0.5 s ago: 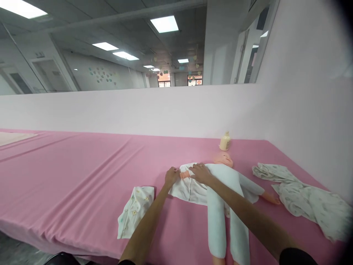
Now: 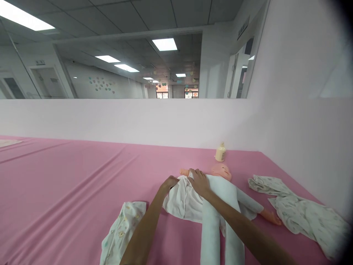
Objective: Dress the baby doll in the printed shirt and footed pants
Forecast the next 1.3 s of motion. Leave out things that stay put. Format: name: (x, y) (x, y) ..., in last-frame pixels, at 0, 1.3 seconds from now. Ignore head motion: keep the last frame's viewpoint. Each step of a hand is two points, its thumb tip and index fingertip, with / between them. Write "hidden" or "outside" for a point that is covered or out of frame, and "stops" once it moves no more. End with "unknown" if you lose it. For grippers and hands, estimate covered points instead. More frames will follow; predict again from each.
right hand: (190, 177)/(190, 171) (205, 176)/(201, 175)

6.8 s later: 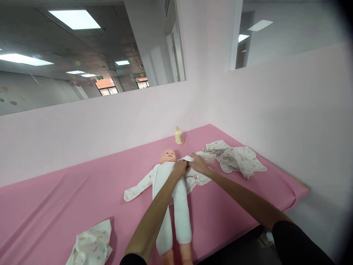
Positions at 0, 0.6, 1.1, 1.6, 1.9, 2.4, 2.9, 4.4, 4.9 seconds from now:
printed baby shirt: (186, 172) (188, 172) (183, 173) (177, 174) (173, 175) (174, 176) (173, 179) (172, 184) (171, 183)
left hand: (188, 166)/(187, 165) (183, 168)/(184, 164) (180, 165)/(182, 164) (178, 173)/(170, 167) (177, 175)/(169, 166) (169, 176)/(164, 169) (156, 189)/(157, 186) (163, 172)/(161, 173) (158, 168)/(159, 169)
right hand: (192, 161)/(190, 160) (199, 176)/(198, 171) (187, 177)/(188, 181) (183, 163)/(182, 163) (172, 162)/(170, 164) (187, 176)/(187, 171) (191, 178)/(196, 182) (174, 165)/(175, 167) (171, 161)/(172, 164)

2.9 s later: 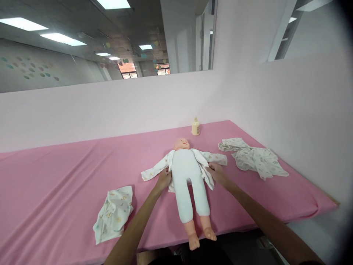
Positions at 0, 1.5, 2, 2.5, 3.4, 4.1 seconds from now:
left hand: (171, 169)/(171, 168) (179, 156)/(176, 157) (175, 151)/(175, 153) (169, 151)/(171, 151) (175, 147)/(172, 154) (178, 151)/(180, 155)
right hand: (205, 166)/(209, 171) (189, 152)/(191, 153) (187, 148)/(188, 150) stops

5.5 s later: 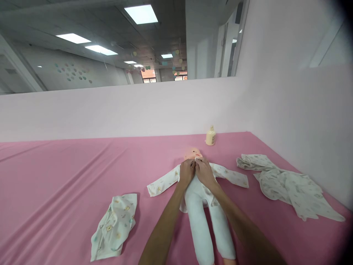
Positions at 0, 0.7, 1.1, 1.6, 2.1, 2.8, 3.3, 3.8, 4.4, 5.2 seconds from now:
left hand: (194, 162)/(194, 169) (191, 161)/(190, 166) (192, 160)/(191, 166) (193, 161)/(194, 164) (182, 169)/(181, 170) (194, 166)/(189, 171) stops
right hand: (199, 164)/(194, 163) (198, 166)/(192, 160) (197, 167)/(193, 160) (197, 167)/(192, 165) (204, 171)/(202, 172) (203, 166)/(207, 169) (201, 165)/(204, 171) unknown

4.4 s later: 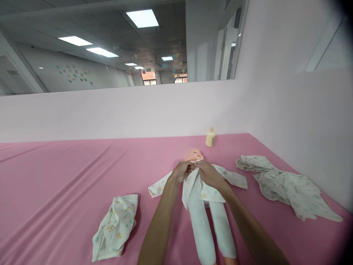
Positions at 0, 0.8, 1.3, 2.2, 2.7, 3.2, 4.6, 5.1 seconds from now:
right hand: (201, 169)/(192, 169) (201, 170)/(195, 168) (201, 172)/(197, 172) (207, 182)/(204, 182) (206, 180)/(211, 186) (205, 183)/(202, 188) (203, 192)/(196, 179) (205, 194)/(198, 176)

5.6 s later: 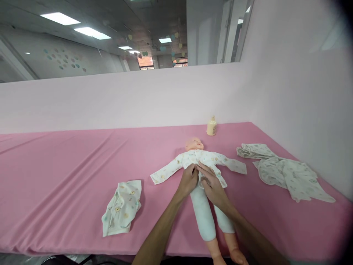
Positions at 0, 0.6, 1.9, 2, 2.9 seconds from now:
left hand: (198, 166)/(200, 173) (191, 185)/(193, 189) (185, 161)/(184, 167) (184, 163)/(183, 168) (184, 173)/(183, 181)
right hand: (205, 179)/(196, 165) (209, 185)/(203, 177) (217, 162)/(221, 168) (218, 165)/(222, 172) (222, 181)/(221, 184)

